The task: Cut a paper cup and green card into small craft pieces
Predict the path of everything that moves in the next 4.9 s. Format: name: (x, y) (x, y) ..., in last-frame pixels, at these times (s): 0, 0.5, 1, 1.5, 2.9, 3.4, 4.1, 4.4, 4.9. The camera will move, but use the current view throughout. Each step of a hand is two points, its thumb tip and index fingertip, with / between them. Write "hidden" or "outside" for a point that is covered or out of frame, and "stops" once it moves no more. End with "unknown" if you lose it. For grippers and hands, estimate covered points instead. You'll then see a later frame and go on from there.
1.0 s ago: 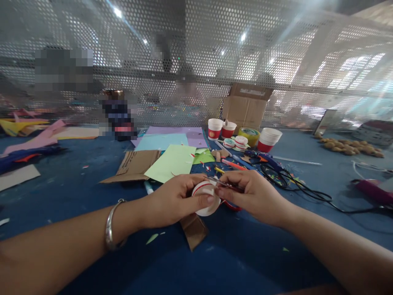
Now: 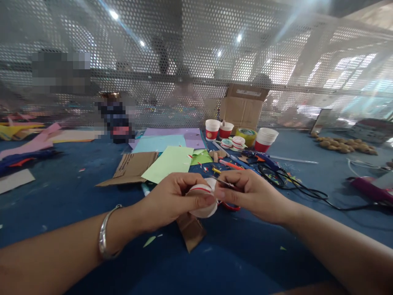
cut-down paper cup base, white with thin red edge: (202, 201) (194, 178) (199, 182) (201, 186) (193, 187) (190, 184) (192, 187) stops
small metal thread snips: (226, 184) (220, 176) (221, 182) (224, 185) (220, 172) (218, 175) (218, 179) stops
left hand: (217, 199)/(211, 201) (210, 182)/(199, 181) (213, 188)/(200, 189) (213, 190)/(199, 192) (211, 184)/(202, 183) (207, 178)/(194, 182) (209, 181)/(194, 186) (212, 183)/(197, 186) (212, 184)/(199, 185)
right hand: (214, 194)/(221, 200) (213, 184)/(221, 188) (213, 190)/(223, 192) (215, 194)/(230, 198) (216, 176)/(226, 190) (213, 179)/(225, 194) (212, 182)/(226, 196) stops

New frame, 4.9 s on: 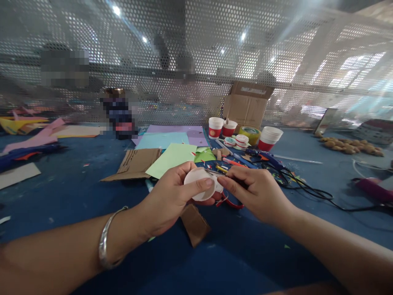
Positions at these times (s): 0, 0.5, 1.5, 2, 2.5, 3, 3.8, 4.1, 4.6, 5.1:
cut-down paper cup base, white with thin red edge: (200, 184) (201, 187) (206, 191) (210, 181) (205, 174) (211, 183) (197, 166) (198, 168) (198, 168) (204, 175)
small metal thread snips: (225, 176) (225, 176) (230, 173) (235, 165) (234, 168) (231, 172) (226, 181) (225, 182) (226, 183) (232, 168)
left hand: (219, 180)/(205, 181) (219, 182)/(206, 184) (222, 190)/(216, 192) (221, 191)/(220, 182) (209, 179)/(208, 177) (222, 193)/(222, 177) (208, 180)/(200, 156) (208, 182)/(201, 158) (208, 184)/(201, 159) (215, 178)/(215, 176)
right hand: (220, 179)/(235, 194) (221, 180)/(236, 195) (218, 179)/(225, 187) (224, 177)/(229, 185) (223, 175)/(234, 190) (221, 177)/(225, 185) (218, 183)/(229, 198) (217, 185)/(231, 200) (219, 185)/(236, 201) (223, 175)/(237, 185)

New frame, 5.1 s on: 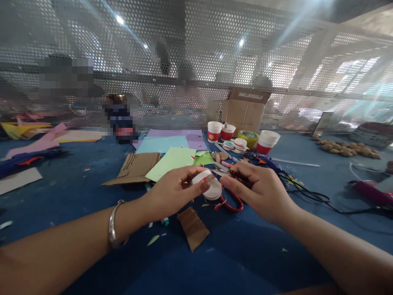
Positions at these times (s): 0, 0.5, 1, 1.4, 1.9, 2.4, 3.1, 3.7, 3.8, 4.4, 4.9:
cut-down paper cup base, white with thin red edge: (203, 179) (206, 201) (207, 206) (206, 207) (205, 210) (199, 185) (204, 189) (202, 186) (202, 185) (207, 187) (198, 176)
small metal thread snips: (228, 172) (222, 182) (225, 185) (226, 187) (226, 189) (224, 185) (226, 189) (228, 167) (226, 170) (222, 174) (224, 173)
left hand: (213, 182)/(213, 179) (216, 198)/(212, 207) (215, 204)/(213, 208) (220, 205)/(215, 210) (220, 208)/(214, 213) (207, 187)/(206, 193) (211, 195)/(210, 200) (214, 188)/(212, 182) (214, 188)/(212, 176) (216, 186)/(217, 183) (206, 167)/(203, 178)
right hand: (220, 179)/(234, 189) (214, 189)/(220, 197) (213, 191)/(217, 200) (214, 196)/(220, 202) (214, 198)/(220, 203) (214, 190)/(218, 191) (216, 197)/(226, 203) (225, 169)/(232, 182) (221, 172)/(226, 184) (215, 180)/(219, 184) (220, 176)/(228, 188)

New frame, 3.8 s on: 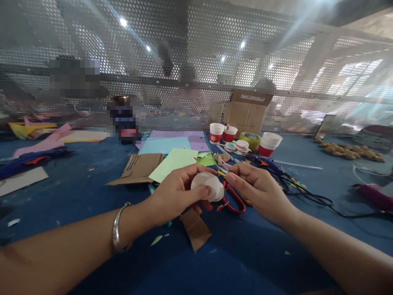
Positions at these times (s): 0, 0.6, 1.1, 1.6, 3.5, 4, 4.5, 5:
cut-down paper cup base, white with thin red edge: (206, 186) (211, 188) (202, 177) (200, 182) hidden (203, 178) (208, 184) (208, 186)
small metal thread snips: (230, 171) (226, 176) (227, 174) (226, 182) (228, 182) (228, 182) (231, 183) (229, 187)
left hand: (217, 189)/(216, 178) (220, 187)/(220, 184) (211, 169)/(206, 179) (215, 175)/(207, 178) unknown
right hand: (225, 173)/(230, 186) (219, 182)/(223, 185) (223, 177)/(231, 190) (219, 185)/(232, 198) (223, 185)/(238, 194) (223, 188)/(237, 194) (223, 189)/(232, 191) (225, 193)/(235, 196)

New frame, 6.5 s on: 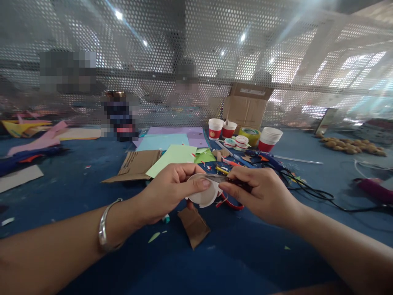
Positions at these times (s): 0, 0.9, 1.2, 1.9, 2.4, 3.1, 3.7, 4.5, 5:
cut-down paper cup base, white with thin red edge: (203, 190) (197, 188) (201, 196) (202, 211) (198, 223) (197, 216) stops
cut-down paper cup base, white with red band: (214, 190) (214, 190) (214, 190) (214, 190) (214, 190) (228, 188) (225, 183) (216, 181) (203, 169)
small metal thread snips: (226, 179) (226, 173) (225, 172) (228, 176) (233, 169) stops
left hand: (215, 181)/(208, 188) (213, 184)/(207, 191) (217, 191)/(211, 197) (217, 201)/(218, 212) (210, 214)/(207, 214) (209, 192)/(210, 178) (208, 183)/(208, 181) (211, 167)/(220, 173) (202, 153)/(204, 164)
right hand: (222, 184)/(237, 195) (223, 179)/(238, 189) (218, 177)/(228, 187) (218, 189)/(225, 193) (224, 172)/(236, 184) (226, 173)/(231, 178) (231, 179)/(229, 178) (224, 176)/(223, 171) (224, 173)/(227, 175)

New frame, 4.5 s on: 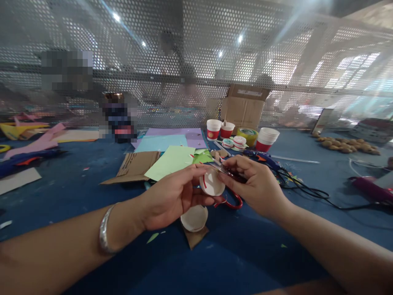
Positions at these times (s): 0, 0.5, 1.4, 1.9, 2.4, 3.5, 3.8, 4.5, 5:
cut-down paper cup base, white with red band: (212, 182) (200, 170) (203, 175) (202, 176) (200, 179) (207, 180) (207, 181) (200, 172) (192, 166)
small metal thread snips: (229, 171) (227, 171) (225, 173) (226, 173) (224, 176) (225, 170) (226, 170) (227, 167) (218, 177)
left hand: (208, 168)/(216, 173) (199, 155)/(202, 165) (206, 163)/(204, 172) (205, 164)/(205, 174) (204, 167)/(203, 177) (201, 169)/(208, 173) (201, 171)/(208, 172) (206, 174)/(212, 167) (195, 169)/(185, 166)
right hand: (220, 177)/(220, 172) (221, 173)/(225, 175) (220, 177)/(226, 184) (220, 177)/(228, 186) (220, 180)/(228, 189) (221, 174)/(224, 179) (222, 174)/(224, 177) (226, 164)/(231, 175) (216, 180)/(223, 194)

